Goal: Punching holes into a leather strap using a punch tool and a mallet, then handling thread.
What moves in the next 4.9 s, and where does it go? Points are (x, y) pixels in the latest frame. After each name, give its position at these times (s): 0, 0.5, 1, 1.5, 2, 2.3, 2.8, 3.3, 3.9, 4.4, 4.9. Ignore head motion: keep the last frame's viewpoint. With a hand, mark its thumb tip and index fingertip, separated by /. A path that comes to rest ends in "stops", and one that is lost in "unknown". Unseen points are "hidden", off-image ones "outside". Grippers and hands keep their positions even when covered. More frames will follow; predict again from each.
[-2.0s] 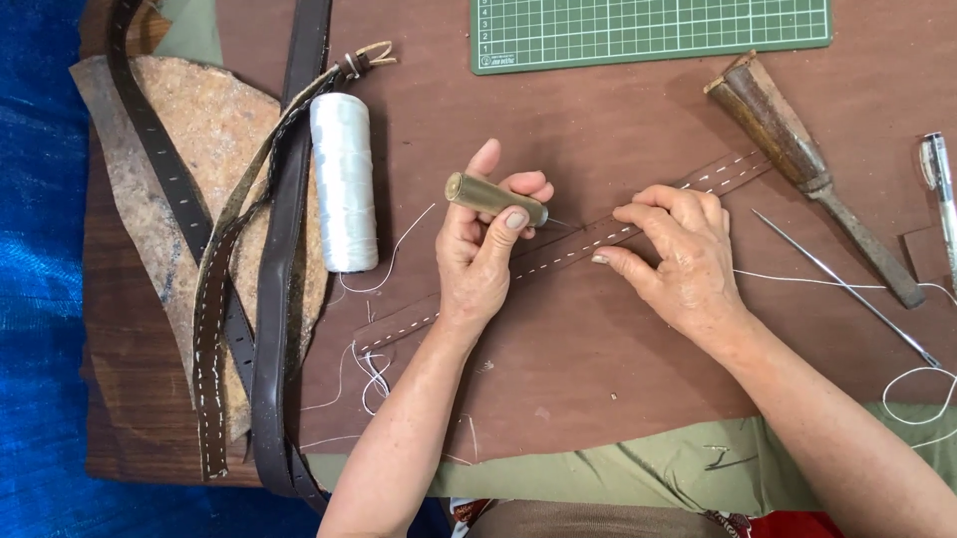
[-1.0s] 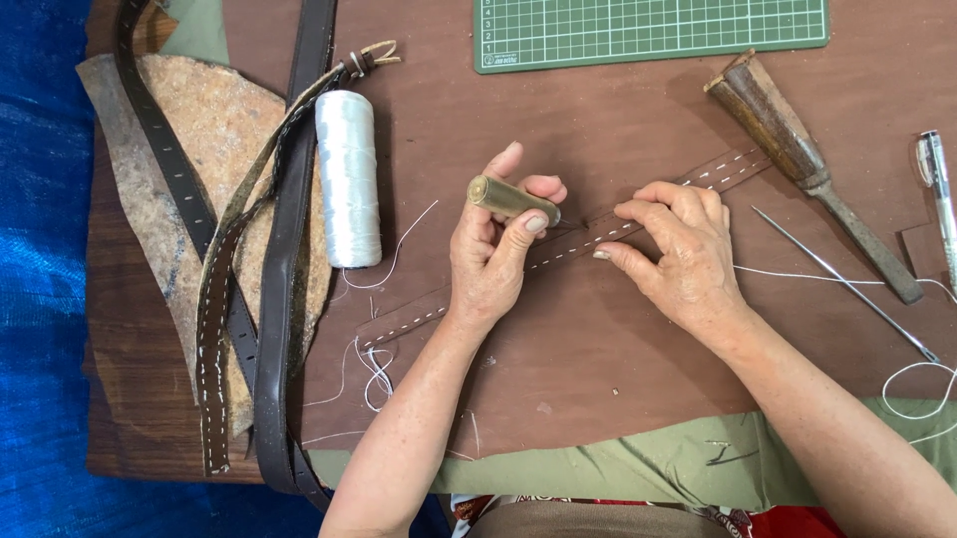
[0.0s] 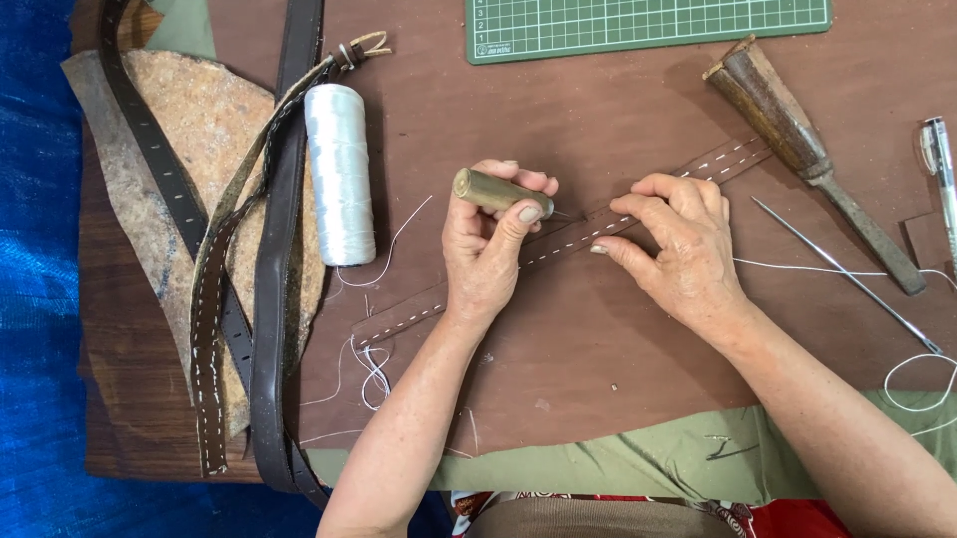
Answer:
wooden-handled awl: (507, 196) (512, 199) (518, 198) (529, 202) (577, 203) (586, 199) (602, 213) (580, 202) (515, 175) (484, 178) (478, 179)
wooden-handled chisel used as a mallet: (812, 164) (812, 164) (812, 164) (812, 164) (812, 164) (811, 151) (850, 242) (854, 126) (832, 150) stops
left hand: (532, 201)/(510, 169) (544, 206)/(522, 170) (546, 207)/(527, 168) (565, 215)/(548, 169) (608, 225)/(602, 173) (610, 226)/(593, 213) (616, 237)/(620, 190) (607, 226)/(604, 183) (566, 187)/(533, 149) (503, 168)/(479, 144) (484, 182)/(460, 129)
right hand: (600, 243)/(614, 207) (600, 242)/(615, 208) (601, 243)/(615, 209) (600, 244)/(614, 208) (760, 137)/(831, 110) (756, 157)/(778, 116) (726, 272)/(795, 111) (788, 115)/(830, 67) (593, 236)/(607, 209) stops

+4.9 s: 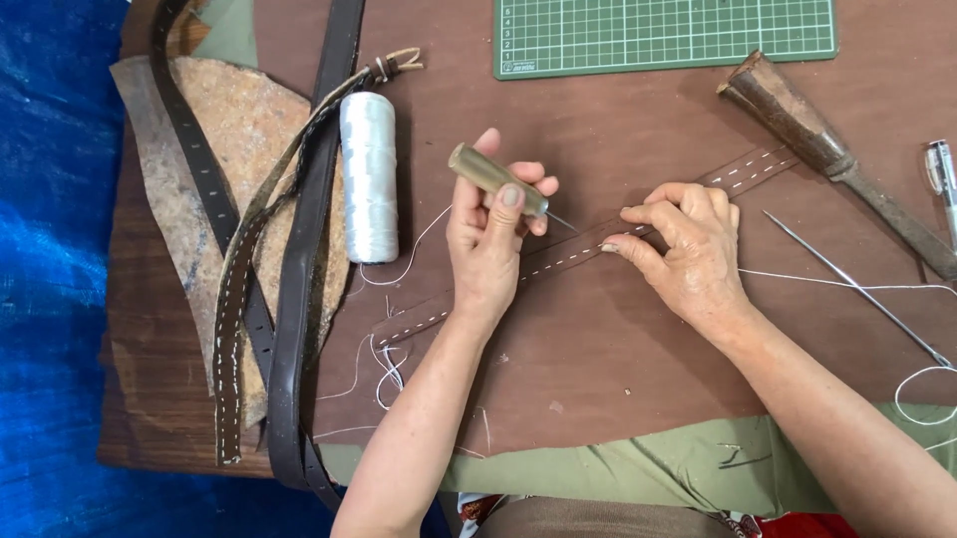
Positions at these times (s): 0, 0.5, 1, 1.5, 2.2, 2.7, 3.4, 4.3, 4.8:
wooden-handled awl: (502, 182) (513, 184) (517, 184) (522, 184) (539, 194) (586, 212) (598, 223) (582, 202) (519, 180)
wooden-handled chisel used as a mallet: (837, 164) (837, 164) (837, 164) (837, 164) (837, 164) (837, 164) (780, 231) (869, 169) (869, 169)
left hand: (509, 185)/(487, 135) (523, 187)/(500, 140) (528, 188)/(503, 138) (534, 190)/(508, 140) (560, 204)/(541, 152) (610, 226)/(603, 193) (604, 227)/(572, 251) (616, 226)/(596, 193) (555, 195)/(533, 159)
right hand: (608, 243)/(623, 217) (608, 242)/(626, 217) (608, 242)/(624, 216) (609, 241)/(625, 214) (607, 241)/(624, 216) (711, 184)/(731, 157) (683, 245)/(770, 188) (678, 206)/(685, 191) (596, 251)/(607, 221)

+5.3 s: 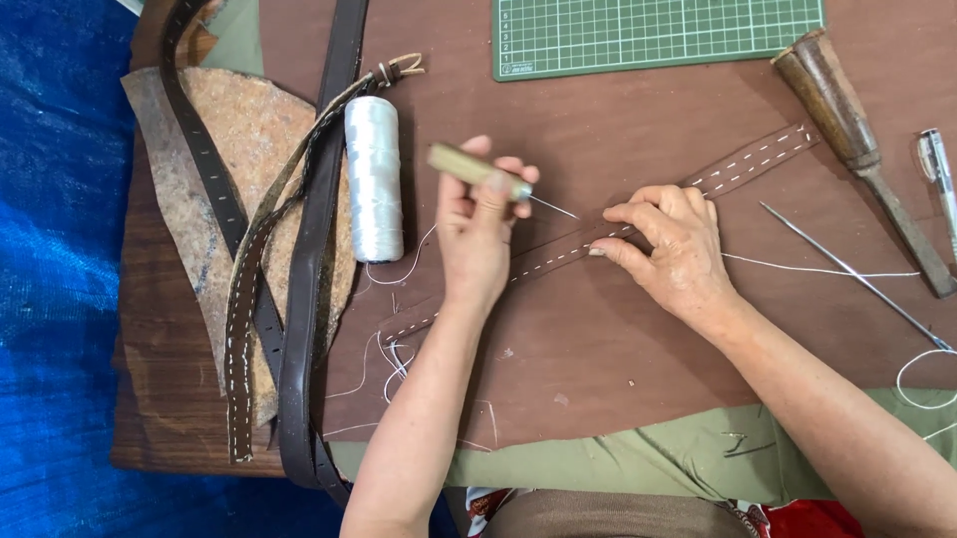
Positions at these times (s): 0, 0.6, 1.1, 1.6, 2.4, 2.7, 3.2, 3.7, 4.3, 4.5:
wooden-handled awl: (484, 175) (509, 181) (514, 182) (517, 182) (586, 209) (597, 206) (605, 213) (573, 191) (510, 183) (500, 186)
wooden-handled chisel used as a mallet: (863, 158) (863, 158) (863, 158) (863, 158) (863, 158) (857, 138) (748, 219) (854, 146) (836, 173) (836, 173)
left hand: (499, 171)/(481, 143) (531, 185)/(512, 147) (539, 189)/(520, 147) (544, 190)/(524, 147) (609, 229)/(605, 189) (614, 226)/(604, 199) (618, 233)/(615, 210) (602, 214)/(588, 179) (551, 194)/(523, 163) (521, 179)/(503, 160)
right hand: (597, 246)/(609, 216) (597, 246)/(609, 217) (596, 245)/(607, 216) (596, 247)/(608, 216) (753, 140)/(788, 107) (805, 147)/(855, 111) (678, 252)/(673, 194) (798, 137)/(837, 74) (581, 246)/(601, 215) (584, 247)/(603, 220)

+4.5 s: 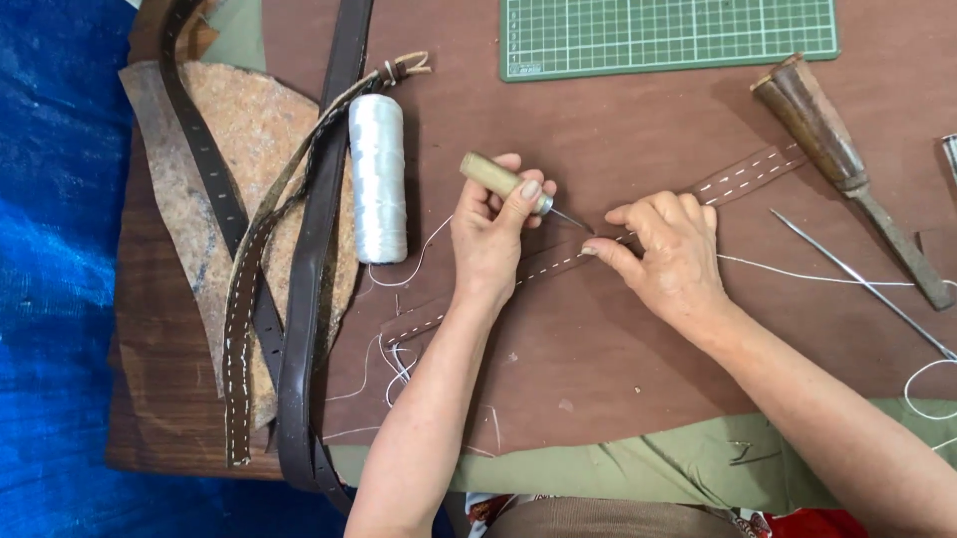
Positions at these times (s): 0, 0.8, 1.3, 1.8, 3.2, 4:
wooden-handled awl: (508, 185) (507, 179) (516, 181) (517, 181) (598, 217) (589, 210)
wooden-handled chisel used as a mallet: (851, 179) (851, 179) (851, 179) (851, 179) (855, 175) (892, 165)
left hand: (530, 179)/(512, 158) (535, 183)/(518, 148) (547, 190)/(531, 152) (548, 191)/(533, 153) (612, 239)/(624, 198) (612, 235)/(618, 194)
right hand: (592, 249)/(612, 221) (605, 262)/(610, 219) (605, 260)/(608, 218) (604, 261)/(609, 218) (762, 183)/(774, 118) (828, 150)/(847, 115)

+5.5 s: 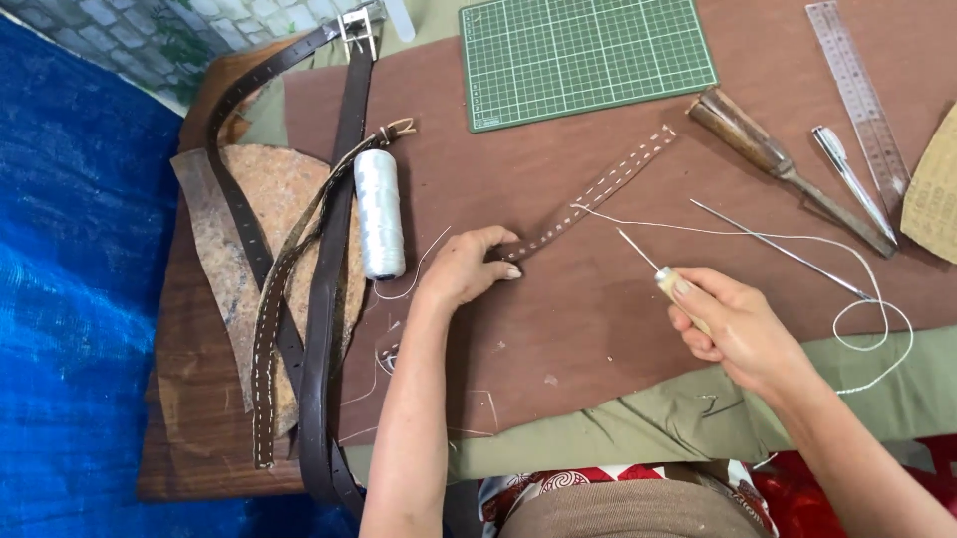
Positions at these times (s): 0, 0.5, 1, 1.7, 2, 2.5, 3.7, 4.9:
wooden-handled awl: (674, 287) (671, 291) (609, 253) (632, 270) (627, 269) (620, 252) (641, 263) (661, 266)
brown leather strap with white stitching: (535, 242) (577, 217) (552, 202) (574, 218) (566, 214) (578, 219) (596, 232) (632, 243)
left hand: (516, 273)/(518, 242) (581, 230)/(578, 219) (580, 209)/(575, 178) (583, 221)/(584, 189) (574, 217)/(577, 191) (579, 227)/(583, 203) (601, 232)/(613, 228) (628, 245)/(628, 256)
right hand: (672, 282)/(657, 281) (665, 285)/(649, 266) (598, 242)/(581, 236) (611, 241)/(603, 236) (607, 247)/(599, 246) (602, 237)/(588, 222) (637, 246)/(616, 237) (647, 232)/(651, 252)

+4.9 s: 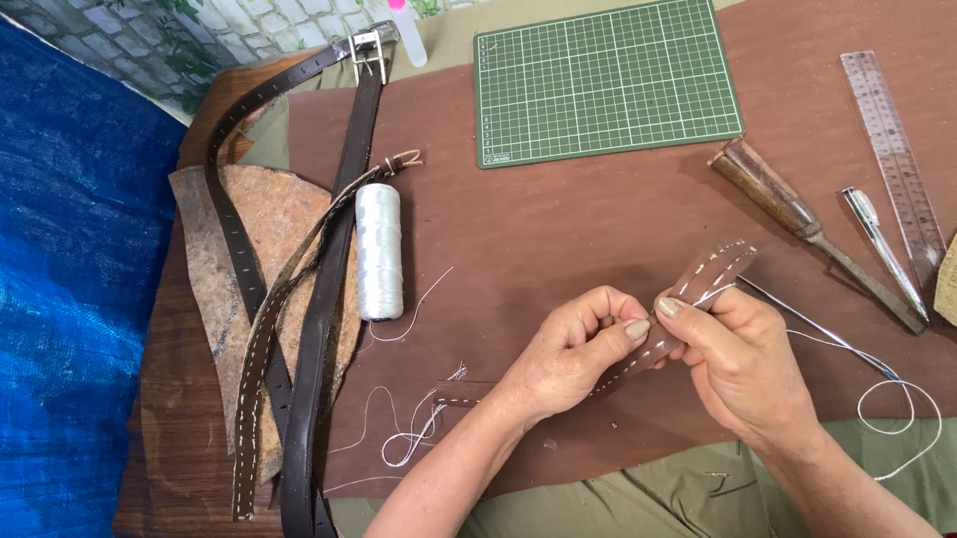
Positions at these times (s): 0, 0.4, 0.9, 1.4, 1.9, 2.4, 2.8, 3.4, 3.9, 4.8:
wooden-handled awl: (676, 347) (669, 345) (663, 344) (662, 340) (652, 343) (655, 334) (656, 338) (648, 338) stops
brown leather strap with white stitching: (648, 344) (646, 342) (645, 336) (643, 329) (649, 320) (650, 316) (653, 314) (641, 314) (636, 321) (635, 309)
long white thread: (845, 345) (845, 345) (845, 345) (845, 345) (855, 356) (846, 349) (857, 353) (878, 373) (880, 487) (876, 395)
left hand: (641, 325)/(640, 336) (640, 322)/(642, 335) (636, 319)/(639, 332) (649, 316)/(654, 320) (642, 314)/(645, 290) (649, 317)/(653, 292) (645, 311)/(651, 286) (629, 301)/(638, 286) (630, 307)/(638, 292) (626, 300)/(636, 288)
right hand: (662, 306)/(665, 330) (663, 307)/(654, 322) (665, 303)/(650, 330) (673, 295)/(658, 324) (708, 295)/(690, 334) (666, 288)/(655, 312) (673, 287)/(656, 315) (687, 319)/(681, 310) (676, 297)/(648, 294) (648, 262)/(633, 264)

